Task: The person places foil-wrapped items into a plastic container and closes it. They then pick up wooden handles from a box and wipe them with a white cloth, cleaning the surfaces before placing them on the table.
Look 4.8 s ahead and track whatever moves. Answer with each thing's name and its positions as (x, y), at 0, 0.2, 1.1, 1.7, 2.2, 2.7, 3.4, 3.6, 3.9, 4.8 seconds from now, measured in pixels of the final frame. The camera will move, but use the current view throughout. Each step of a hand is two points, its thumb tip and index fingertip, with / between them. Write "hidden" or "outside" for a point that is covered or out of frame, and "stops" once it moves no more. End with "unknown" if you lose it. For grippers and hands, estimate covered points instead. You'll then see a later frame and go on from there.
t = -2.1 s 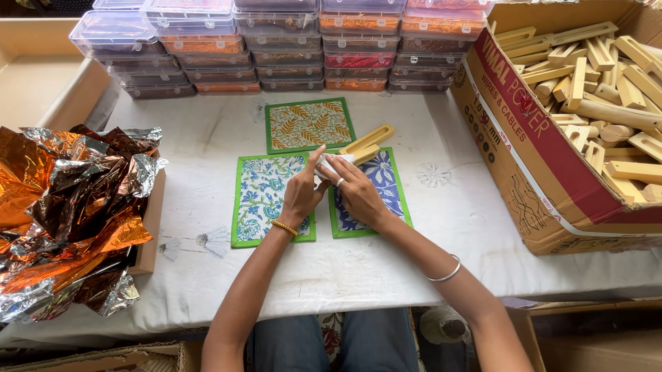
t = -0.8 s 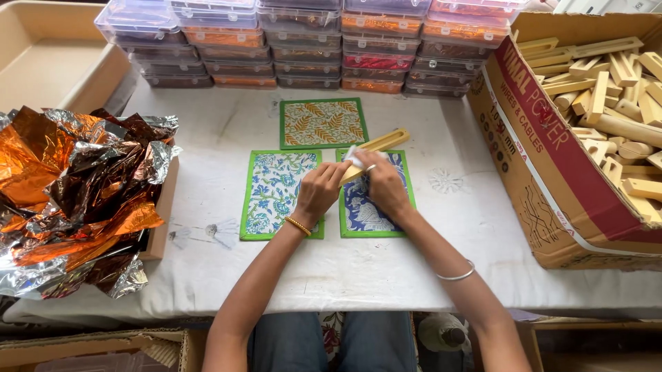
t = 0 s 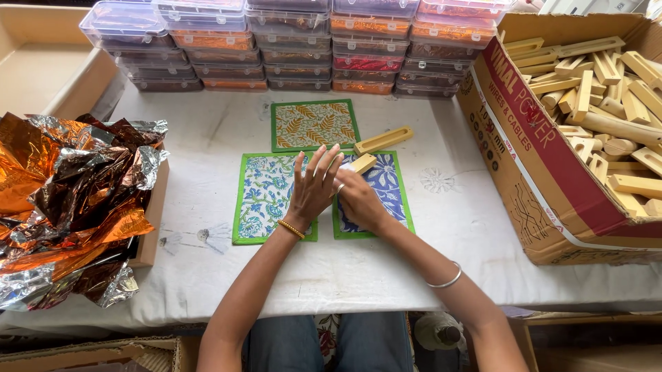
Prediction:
slotted wooden handle: (350, 172) (351, 170) (351, 173) (349, 171) (347, 173) (347, 173) (345, 175) (337, 174) (337, 164) (347, 163)
white cloth: (345, 170) (346, 170) (350, 164) (351, 161) (351, 159) (353, 158) (325, 170) (348, 158) (368, 140) (378, 163)
left hand: (335, 175)/(340, 153) (338, 177)/(343, 156) (330, 175)/(338, 151) (336, 176)/(334, 151) (330, 171)/(337, 150) (327, 176)/(344, 157) (331, 185)/(323, 152) (331, 182)/(328, 156) (325, 171)/(331, 156) (332, 171)/(339, 160)
right hand: (344, 187)/(330, 176) (342, 191)/(333, 183) (342, 182)/(333, 171) (334, 191)/(327, 179) (355, 170)/(350, 153) (368, 172)/(352, 154) (342, 188)/(322, 169) (361, 177)/(344, 155) (374, 160)/(374, 138) (412, 149)/(368, 145)

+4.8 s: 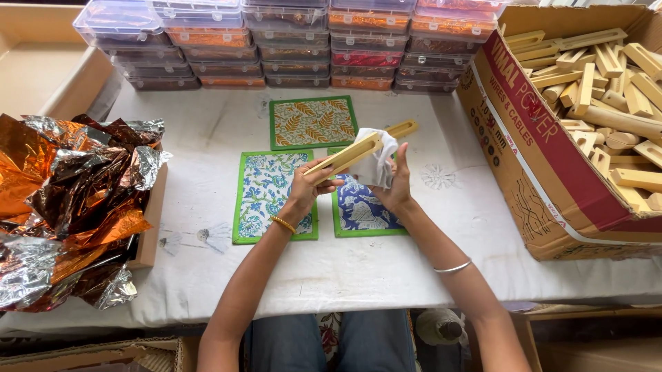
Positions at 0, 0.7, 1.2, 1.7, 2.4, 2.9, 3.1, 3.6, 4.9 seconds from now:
slotted wooden handle: (343, 158) (349, 177) (341, 178) (348, 179) (353, 173) (348, 172) (348, 171) (344, 171) (337, 168)
white cloth: (374, 158) (376, 163) (377, 167) (376, 167) (385, 155) (347, 172) (331, 180) (344, 175) (350, 173)
left hand: (329, 167)/(335, 156) (340, 187)/(350, 168) (330, 179)/(339, 180) (337, 188)/(347, 171) (349, 193)/(346, 170) (341, 187)/(335, 167) (339, 183)/(330, 151) (336, 183)/(329, 168) (337, 181)/(334, 160)
right hand: (409, 143)/(365, 139) (383, 148)/(372, 156) (371, 169)/(371, 161) (382, 147)/(369, 159) (392, 143)/(385, 143) (350, 178)/(344, 170) (337, 190)/(330, 181) (347, 180)/(345, 170) (348, 177)/(345, 171)

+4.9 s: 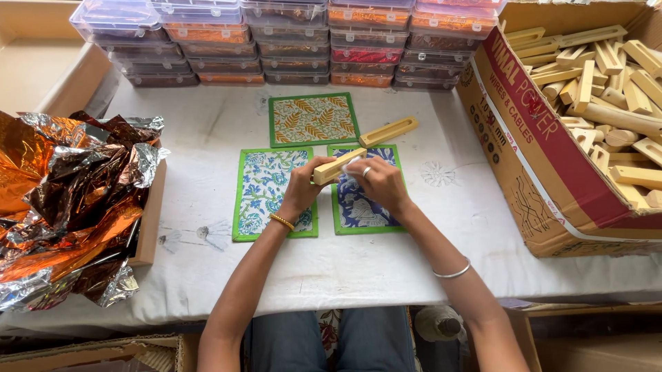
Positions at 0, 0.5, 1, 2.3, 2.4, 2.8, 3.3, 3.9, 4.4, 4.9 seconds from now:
slotted wooden handle: (339, 166) (313, 156) (338, 183) (350, 176) (350, 177) (352, 179) (348, 173) (345, 164) (342, 165) (343, 180)
white cloth: (352, 172) (387, 146) (349, 183) (374, 167) (369, 178) (376, 172) (376, 165) (369, 136) (394, 148) (355, 176)
left hand: (338, 180)/(336, 159) (319, 158)/(314, 148) (342, 182)/(340, 175) (347, 187)/(344, 164) (340, 182)/(346, 164) (346, 186)/(351, 182) (344, 187)/(336, 159) (327, 155)/(351, 187) (342, 183)/(340, 183) (340, 195)/(335, 170)
right hand: (350, 176)/(347, 169) (405, 144)/(404, 140) (352, 193)/(352, 174) (381, 149)/(373, 156) (372, 153)/(365, 166) (382, 162)/(379, 161) (373, 150)/(368, 165) (374, 157)/(370, 141) (395, 145)/(392, 142) (366, 180)/(355, 159)

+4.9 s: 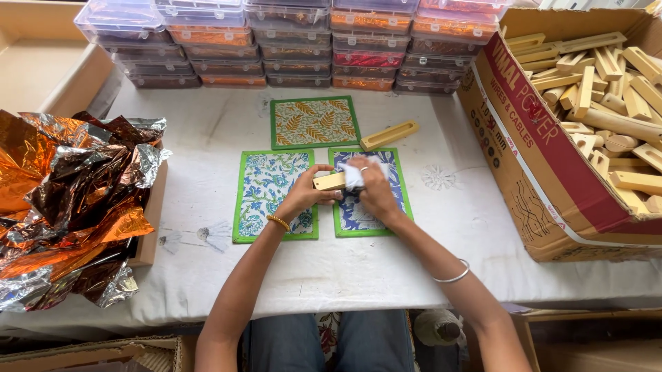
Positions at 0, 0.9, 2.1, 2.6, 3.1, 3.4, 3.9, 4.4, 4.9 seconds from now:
slotted wooden handle: (341, 180) (350, 169) (343, 169) (352, 171) (352, 170) (347, 168) (351, 170) (343, 166) (343, 166)
white cloth: (354, 177) (332, 187) (360, 166) (341, 171) (333, 171) (354, 167) (336, 173) (351, 165) (364, 164)
left hand: (338, 195)/(334, 170) (320, 161)/(329, 176) (327, 180)/(330, 166) (331, 183)/(334, 175) (324, 172)/(329, 155) (324, 173)/(326, 158) (325, 175)/(326, 155) (318, 162)/(322, 160) (315, 161)/(320, 156)
right hand: (365, 181)/(354, 160) (328, 215)/(324, 173) (362, 177)/(351, 153) (348, 183)/(330, 160) (349, 186)/(334, 160) (358, 179)/(344, 154) (345, 185)/(333, 159) (357, 178)/(347, 154) (368, 174)/(362, 151)

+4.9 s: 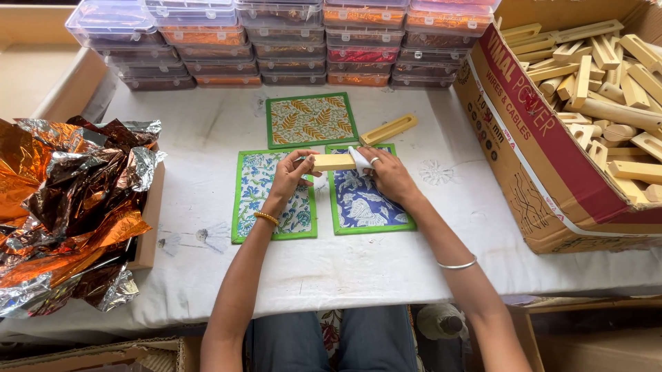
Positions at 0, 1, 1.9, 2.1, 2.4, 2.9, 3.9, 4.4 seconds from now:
slotted wooden handle: (339, 162) (348, 168) (342, 166) (341, 163) (360, 167) (339, 160) (340, 167) (343, 161)
white cloth: (360, 160) (335, 172) (363, 159) (360, 156) (340, 171) (358, 158) (352, 158) (361, 162)
left hand: (311, 159)/(316, 154) (323, 174)/(325, 159) (318, 172)/(312, 153) (323, 171)/(318, 150) (336, 179)/(338, 160) (318, 165)/(315, 150) (322, 179)/(318, 148) (326, 174)/(323, 149)
right hand: (365, 170)/(358, 147) (347, 182)/(330, 160) (368, 170)/(361, 145) (364, 167)/(361, 151) (344, 178)/(338, 156) (363, 167)/(359, 151) (362, 158)/(361, 150) (363, 162)/(360, 160)

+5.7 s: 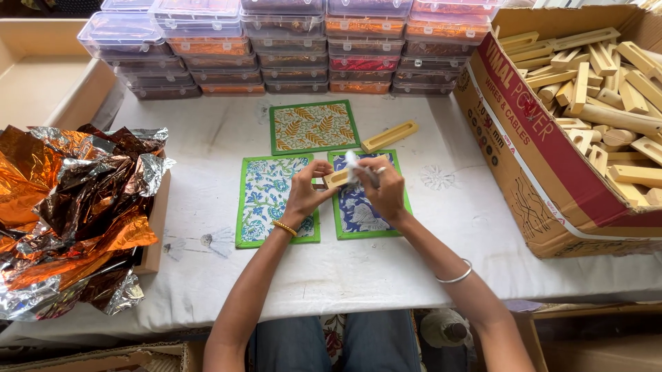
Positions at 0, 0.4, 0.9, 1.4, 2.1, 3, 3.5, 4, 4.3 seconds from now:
slotted wooden handle: (348, 176) (356, 173) (358, 170) (359, 169) (358, 169) (355, 172) (361, 167) (354, 172) (360, 170)
white cloth: (355, 167) (346, 174) (344, 175) (343, 175) (347, 173) (365, 164) (345, 173) (363, 165) (341, 176)
left hand: (337, 186)/(332, 168) (338, 190)/(322, 148) (335, 189)/(323, 150) (333, 188)/(327, 156) (336, 188)/(330, 160) (336, 189)/(326, 154) stops
right hand: (352, 175)/(355, 165) (356, 181)/(348, 172) (353, 179)/(351, 172) (354, 183)/(341, 174) (356, 178)/(348, 171) (376, 166)/(367, 160) (355, 183)/(342, 174) (375, 168)/(365, 162) (350, 186)/(336, 177)

